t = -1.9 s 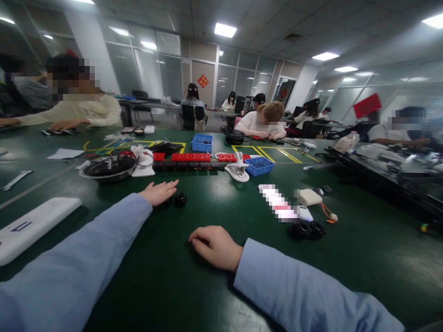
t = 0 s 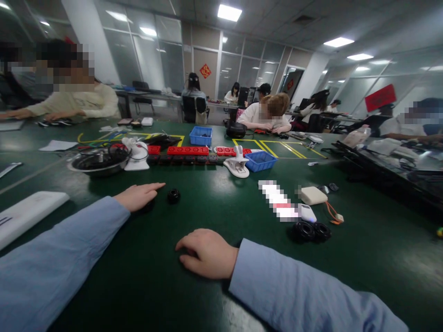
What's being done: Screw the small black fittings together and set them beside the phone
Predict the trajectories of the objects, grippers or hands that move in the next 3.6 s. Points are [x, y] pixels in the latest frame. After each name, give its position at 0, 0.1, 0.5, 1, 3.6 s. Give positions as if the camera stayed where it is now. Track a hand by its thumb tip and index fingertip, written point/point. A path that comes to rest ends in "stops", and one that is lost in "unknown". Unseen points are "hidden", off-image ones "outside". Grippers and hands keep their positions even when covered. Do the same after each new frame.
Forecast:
right hand: [181, 260]/[175, 251] [181, 261]/[174, 250] [180, 259]/[173, 230] [203, 241]/[198, 225] unknown

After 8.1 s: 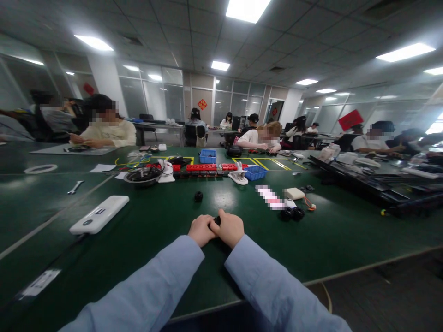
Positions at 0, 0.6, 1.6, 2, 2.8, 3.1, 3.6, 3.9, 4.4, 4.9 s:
small black threaded fitting: [217, 221] [212, 225] [214, 223] [208, 219] [210, 218] [209, 218] [209, 222] [208, 224] [210, 221] [214, 218]
left hand: [217, 232]/[215, 226] [218, 227]/[216, 225] [220, 233]/[215, 222] [214, 225]/[207, 221] [215, 229]/[209, 223] [215, 229]/[210, 221] [213, 233]/[214, 221] [209, 236]/[211, 225] [212, 233]/[211, 220] [217, 230]/[213, 222]
right hand: [213, 220]/[219, 219] [212, 230]/[214, 224] [217, 196]/[215, 210] [211, 206]/[217, 205] [207, 220]/[214, 215] [208, 224]/[210, 217] [213, 227]/[205, 218] [212, 229]/[203, 222] [206, 226]/[203, 213] [205, 222]/[214, 217]

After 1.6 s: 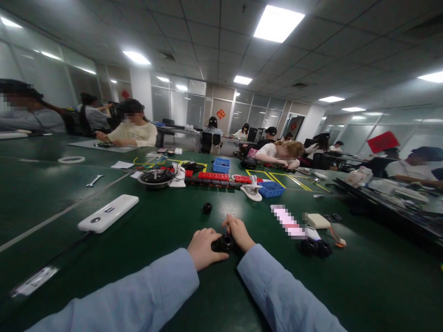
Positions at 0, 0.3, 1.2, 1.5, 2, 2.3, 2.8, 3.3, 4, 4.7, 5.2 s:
small black threaded fitting: [222, 243] [215, 238] [218, 237] [217, 237] [216, 242] [215, 244] [217, 241] [222, 239] [221, 241] [215, 243] [214, 243]
left hand: [228, 258]/[223, 242] [222, 247]/[215, 239] [222, 251]/[216, 243] [222, 252]/[217, 240] [219, 256]/[221, 241] [214, 259]/[218, 245] [219, 256]/[219, 239] [224, 253]/[220, 242] [225, 258]/[217, 250] [219, 262]/[218, 249] [218, 257]/[216, 250]
right hand: [229, 213]/[224, 228] [221, 224]/[228, 224] [214, 239]/[222, 234] [215, 245]/[218, 236] [221, 249]/[212, 237] [219, 252]/[210, 241] [213, 248]/[211, 231] [213, 242]/[223, 237] [217, 243]/[223, 240] [214, 249]/[218, 241] [215, 247]/[213, 240]

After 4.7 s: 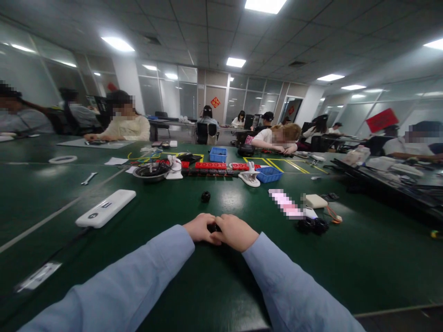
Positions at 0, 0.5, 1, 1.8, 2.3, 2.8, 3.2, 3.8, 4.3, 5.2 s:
left hand: [219, 245]/[218, 233] [218, 241]/[216, 235] [222, 237]/[215, 234] [223, 236]/[215, 234] [221, 237]/[214, 235] [222, 239]/[215, 233] [219, 242]/[220, 230] [222, 236]/[215, 232] stops
right hand: [213, 233]/[216, 226] [214, 231]/[212, 225] [213, 219]/[219, 215] [215, 228]/[223, 223] [214, 228]/[222, 225] [217, 233]/[217, 223] [222, 235]/[212, 225] [213, 226]/[221, 218] [215, 226]/[221, 222] [219, 232]/[215, 224]

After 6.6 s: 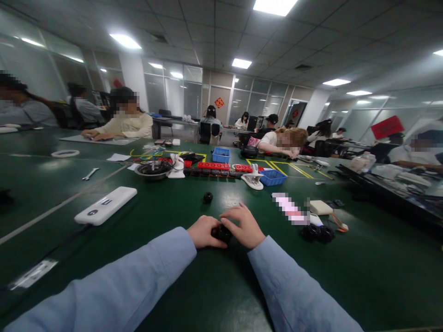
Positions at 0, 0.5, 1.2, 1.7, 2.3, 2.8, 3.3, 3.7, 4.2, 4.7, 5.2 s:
right hand: [222, 220]/[219, 220] [217, 232]/[223, 225] [218, 232]/[220, 224] [224, 232]/[216, 222] [227, 234]/[220, 232] [229, 233]/[223, 239] [223, 219]/[226, 216] [219, 229]/[226, 224] [219, 228]/[225, 224] [223, 233]/[219, 225] [224, 236]/[217, 228]

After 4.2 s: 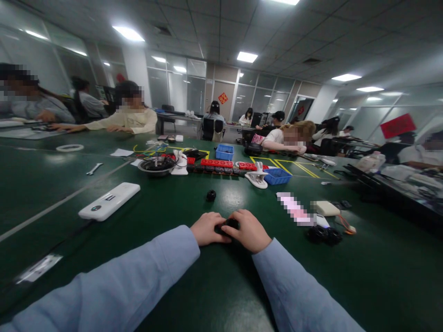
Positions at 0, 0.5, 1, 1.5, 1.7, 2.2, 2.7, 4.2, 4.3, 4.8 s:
right hand: [223, 228]/[229, 223] [227, 232]/[223, 224] [228, 235]/[221, 227] [222, 230]/[221, 229] [225, 228]/[220, 227] [223, 221]/[223, 217] [224, 224]/[226, 219] [223, 231]/[228, 218] [222, 232]/[227, 218] [223, 227]/[224, 221]

